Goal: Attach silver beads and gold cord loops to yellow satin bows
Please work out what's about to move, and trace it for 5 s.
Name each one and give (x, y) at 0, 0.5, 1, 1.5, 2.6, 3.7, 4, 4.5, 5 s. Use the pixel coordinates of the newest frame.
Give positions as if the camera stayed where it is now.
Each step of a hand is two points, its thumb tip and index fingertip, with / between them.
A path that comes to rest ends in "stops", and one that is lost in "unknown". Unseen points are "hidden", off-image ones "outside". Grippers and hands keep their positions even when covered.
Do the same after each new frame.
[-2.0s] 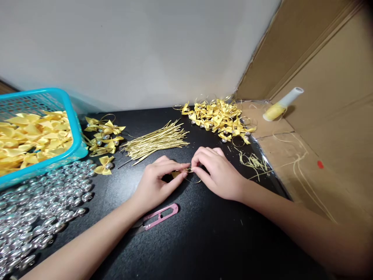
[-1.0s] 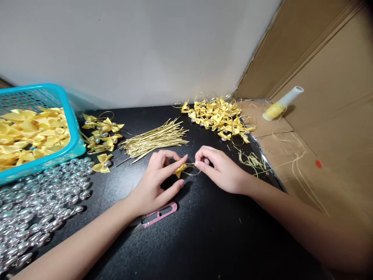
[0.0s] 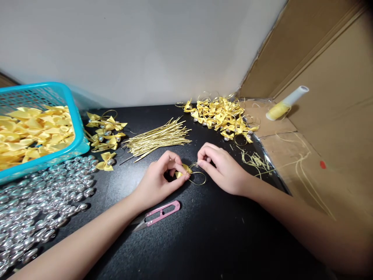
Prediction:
yellow satin bow with silver bead and gold loop: (183, 172) (183, 172) (183, 172) (184, 171) (184, 176) (180, 179) (182, 180) (183, 172) (181, 173)
short curled gold thread scrap: (195, 164) (204, 149) (213, 141) stops
left hand: (188, 176)/(180, 168) (186, 176)/(185, 168) (187, 174)/(186, 171) (188, 175)/(184, 161) (186, 177)/(183, 162) (186, 176)/(189, 182) (186, 179)/(192, 177) (186, 175)/(189, 176) (186, 174)/(189, 177)
right hand: (200, 161)/(202, 166) (216, 139)/(219, 144) (226, 132)/(227, 135) (185, 175)/(183, 171) (189, 170)/(188, 171) (193, 165)/(193, 168) (191, 174)/(191, 179) (189, 174)/(189, 178) (186, 174)/(190, 173)

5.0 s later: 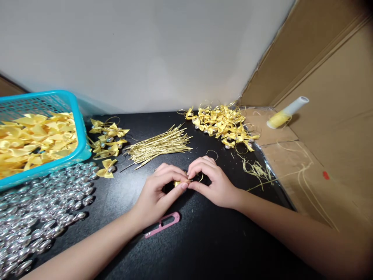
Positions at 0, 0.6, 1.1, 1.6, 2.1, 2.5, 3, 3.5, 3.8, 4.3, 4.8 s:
yellow satin bow with silver bead and gold loop: (182, 183) (189, 178) (191, 177) (190, 175) (186, 179) (186, 184) (186, 188) (188, 194) (191, 188) (190, 182) (187, 179)
left hand: (186, 184)/(189, 187) (185, 180)/(187, 183) (186, 179)/(188, 181) (184, 173)/(186, 176) (187, 176)/(188, 169) (191, 186)/(189, 181) (188, 187)/(190, 193) (191, 191)/(189, 199) (192, 192)/(190, 196) (190, 185)/(195, 180) (189, 183)/(191, 186)
right hand: (187, 184)/(191, 182) (188, 177)/(194, 181) (198, 173)/(197, 173) (195, 174)/(194, 177) (190, 178)/(188, 181) (190, 181)/(188, 184) (194, 179)/(193, 181) (193, 180)/(193, 182) (193, 178)/(193, 181) (196, 179)/(196, 186) (195, 181)/(196, 188)

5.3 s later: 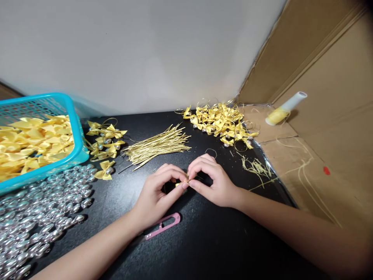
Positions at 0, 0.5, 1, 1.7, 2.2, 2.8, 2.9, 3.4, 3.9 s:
right hand: (189, 181)/(192, 182) (192, 180)/(192, 182) (189, 180)/(190, 182) (192, 177)/(194, 182) (195, 179)/(195, 178) (202, 186)/(193, 176) (201, 186)/(190, 174) (193, 183)/(195, 175) (191, 177)/(192, 180)

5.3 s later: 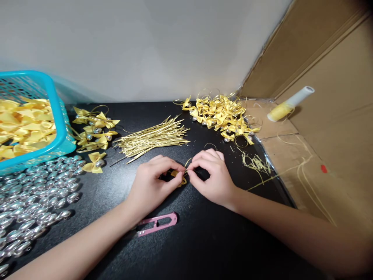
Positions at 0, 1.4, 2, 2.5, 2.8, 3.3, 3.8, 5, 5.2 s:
left hand: (181, 172)/(184, 175) (184, 179)/(185, 176) (181, 178)/(175, 180) (182, 176)/(184, 176) (182, 176)/(185, 177) (182, 175)/(185, 179) (182, 175)/(184, 181) (183, 174)/(183, 179) (184, 174)/(185, 178)
right hand: (190, 170)/(189, 175) (191, 171)/(189, 175) (190, 177)/(193, 182) (191, 174)/(191, 179) (190, 172)/(190, 177) (187, 172)/(187, 177) (190, 172)/(189, 174) (191, 170)/(191, 175) (191, 170)/(191, 175)

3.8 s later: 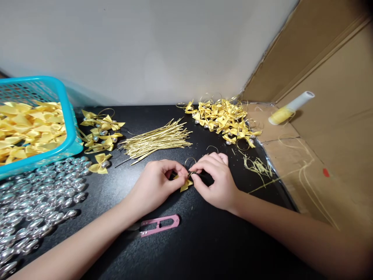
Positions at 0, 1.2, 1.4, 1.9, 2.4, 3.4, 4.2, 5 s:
left hand: (184, 177)/(186, 183) (186, 176)/(186, 181) (187, 176)/(187, 180) (186, 175)/(186, 181) (185, 179)/(183, 184) (184, 180)/(182, 185) (181, 172)/(179, 174) (187, 177)/(187, 182)

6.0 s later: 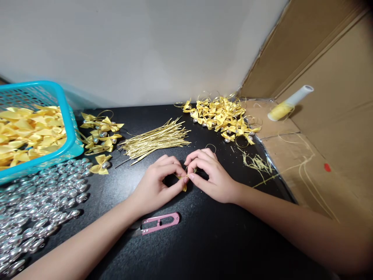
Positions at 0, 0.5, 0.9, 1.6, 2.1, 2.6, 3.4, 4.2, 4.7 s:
yellow satin bow with silver bead and gold loop: (184, 183) (183, 179) (183, 177) (182, 178) (179, 181) (178, 180) (180, 192) (180, 177) (182, 174)
left hand: (186, 178)/(187, 183) (183, 175)/(183, 183) (182, 174)/(182, 180) (183, 175)/(184, 180) (184, 178)/(182, 187) (185, 176)/(183, 183) (193, 193)/(184, 196) (186, 179)/(192, 169) (187, 175)/(189, 165)
right hand: (189, 174)/(191, 179) (191, 180)/(194, 181) (189, 174)/(191, 178) (189, 174)/(190, 178) (191, 172)/(194, 177) (188, 179)/(187, 177) (195, 165)/(196, 173) (197, 168)/(198, 175) (194, 171)/(195, 178)

